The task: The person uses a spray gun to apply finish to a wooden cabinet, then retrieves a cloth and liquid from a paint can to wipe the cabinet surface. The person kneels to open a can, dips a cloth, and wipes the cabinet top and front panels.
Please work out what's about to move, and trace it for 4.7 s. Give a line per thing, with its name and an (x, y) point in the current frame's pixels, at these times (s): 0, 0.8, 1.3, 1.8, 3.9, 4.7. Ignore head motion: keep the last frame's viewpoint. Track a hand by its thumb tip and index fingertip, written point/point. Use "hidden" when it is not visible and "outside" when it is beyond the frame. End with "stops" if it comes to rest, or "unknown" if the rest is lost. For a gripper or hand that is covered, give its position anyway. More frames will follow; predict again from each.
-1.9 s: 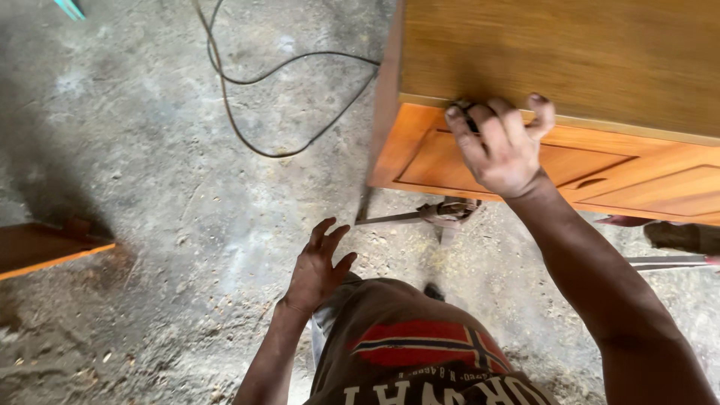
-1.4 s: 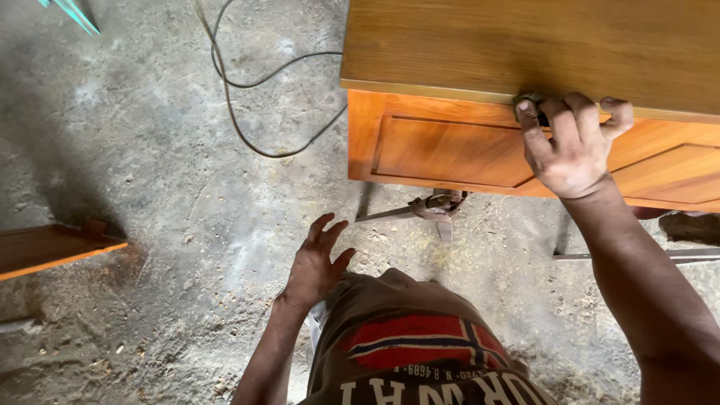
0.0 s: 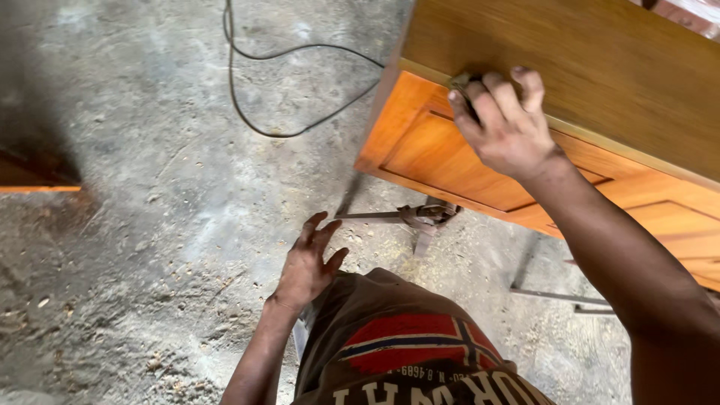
small dark stained cloth: (465, 88) (651, 161) (601, 140) (530, 110) hidden (715, 171)
left hand: (343, 252)/(337, 222) (398, 256)/(394, 225) (389, 264)/(382, 233) (376, 257)/(368, 228) (455, 273)/(443, 245) (541, 290)/(532, 265)
right hand: (467, 109)/(460, 94) (646, 181)/(643, 168) (605, 156)/(592, 146) (538, 139)/(528, 122) (501, 93)/(481, 88) outside/(710, 177)

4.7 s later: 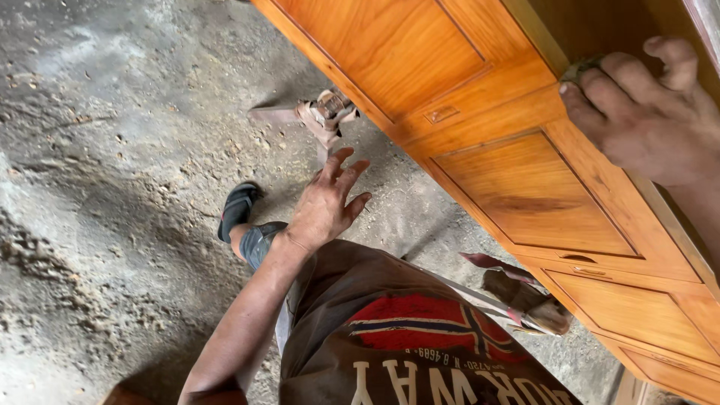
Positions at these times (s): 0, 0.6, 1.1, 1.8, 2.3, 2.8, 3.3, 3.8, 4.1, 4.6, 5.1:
small dark stained cloth: (581, 73) (599, 134) outside (635, 148) (715, 247) (659, 288) (670, 281) (669, 245) (610, 185) (683, 275) (609, 257)
left hand: (366, 199)/(366, 163) (372, 232)/(368, 198) (356, 222)/(348, 188) (395, 227)/(396, 195) (423, 244)/(431, 212) (458, 229)/(482, 202) (448, 204)/(474, 179) (442, 192)/(466, 169) (447, 189)/(475, 168) (451, 183)/(480, 165) (439, 181)/(439, 174)
right hand: (584, 90)/(573, 81) (612, 138)/(603, 129) (535, 22)/(516, 4) (645, 174)/(624, 158) (710, 259)/outside (664, 298)/(659, 295) (676, 291)/(674, 286) (667, 246)/(670, 243) (611, 195)/(619, 191) (661, 274)/(691, 280) (606, 259)/(626, 260)

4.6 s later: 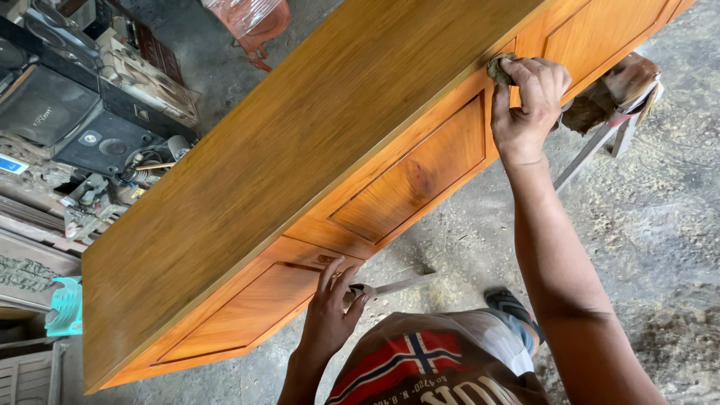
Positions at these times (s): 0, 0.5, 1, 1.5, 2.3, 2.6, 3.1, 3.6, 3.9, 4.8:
small dark stained cloth: (503, 69) (440, 193) (607, 83) outside (597, 4) (456, 64) (460, 48) outside outside (472, 40)
left hand: (365, 296)/(356, 266) (369, 292)/(365, 288) (472, 175)/(442, 187) (516, 86)/(469, 116) (529, 135)/(504, 153) (544, 167)/(517, 181) (559, 169)/(528, 181) (613, 129)/(579, 139) (620, 119)/(587, 129) (587, 154)/(558, 165)
right hand: (503, 83)/(506, 67) (447, 188)/(443, 182) (610, 79)/(605, 66) outside (606, 1)/outside (469, 62)/(459, 85) (485, 28)/(469, 57) outside outside (491, 40)/(480, 41)

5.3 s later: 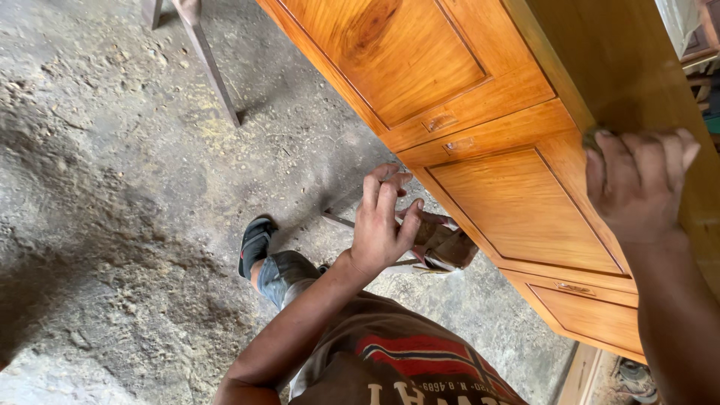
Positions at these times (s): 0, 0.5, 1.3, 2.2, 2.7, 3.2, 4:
small dark stained cloth: (594, 139) outside (614, 169) (628, 202) (624, 204) (690, 313) (650, 336)
left hand: (418, 203)/(406, 177) (390, 198)/(375, 172) (436, 224)/(433, 194) (460, 264)/(461, 238) (466, 263)/(472, 237) (514, 274)/(530, 255) (558, 294)/(588, 278)
right hand: (593, 148)/(601, 133) (513, 9)/outside (604, 181)/(618, 176) (617, 210)/(622, 216) (614, 216)/(622, 213) (686, 326)/(684, 335) (661, 345)/(656, 335)

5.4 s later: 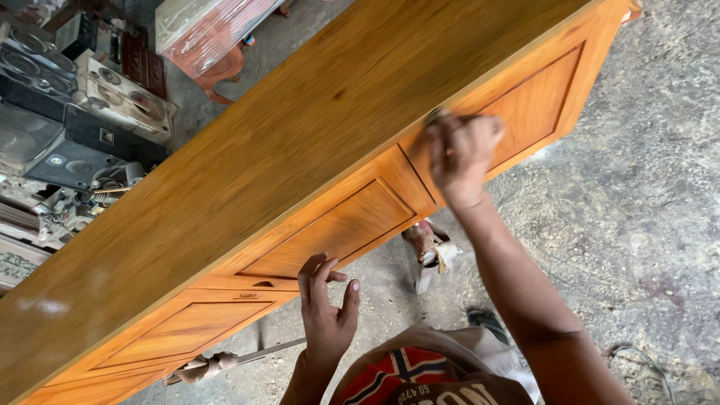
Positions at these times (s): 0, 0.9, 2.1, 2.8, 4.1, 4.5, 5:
small dark stained cloth: (435, 121) outside (479, 91) (391, 167) (242, 253) (160, 355) (145, 353)
left hand: (356, 281)/(336, 257) (389, 254)/(372, 228) (337, 295)/(315, 272) (239, 383)/(215, 369) outside outside outside
right hand: (446, 120)/(451, 108) outside (480, 88)/(482, 84) (390, 165)/(390, 160) (236, 253)/(245, 251) (167, 359)/(161, 351) (143, 363)/(150, 350)

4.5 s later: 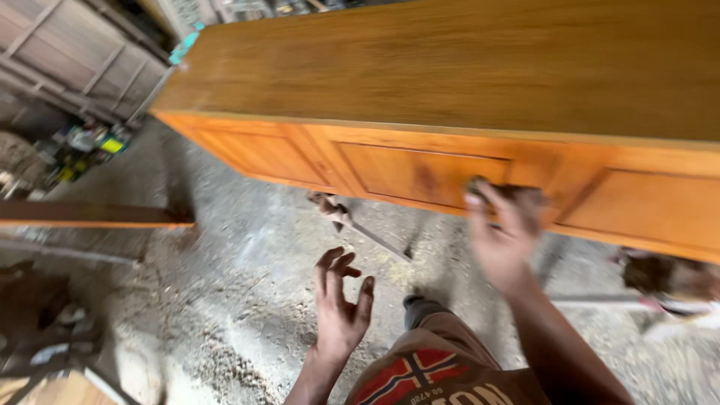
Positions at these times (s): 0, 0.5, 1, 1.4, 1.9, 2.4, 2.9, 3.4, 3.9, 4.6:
small dark stained cloth: (478, 190) (432, 174) (268, 181) (229, 177) (257, 149) (294, 136) (251, 130) (209, 140) (192, 122) (174, 120)
left hand: (369, 278)/(351, 255) (266, 231)/(253, 208) (170, 228)/(160, 211) (148, 201)/(140, 183) (150, 166)/(151, 149) (151, 159)/(155, 143) (151, 152)/(155, 137) (139, 150)/(141, 134) (121, 149)/(122, 133) (104, 149)/(104, 134)
right hand: (479, 200)/(487, 188) (425, 182)/(435, 174) (270, 176)/(274, 173) (229, 180)/(233, 176) (263, 148)/(260, 149) (298, 133)/(296, 136) (253, 127)/(254, 128) (209, 141)/(208, 141) (190, 122)/(195, 126) (172, 119)/(176, 122)

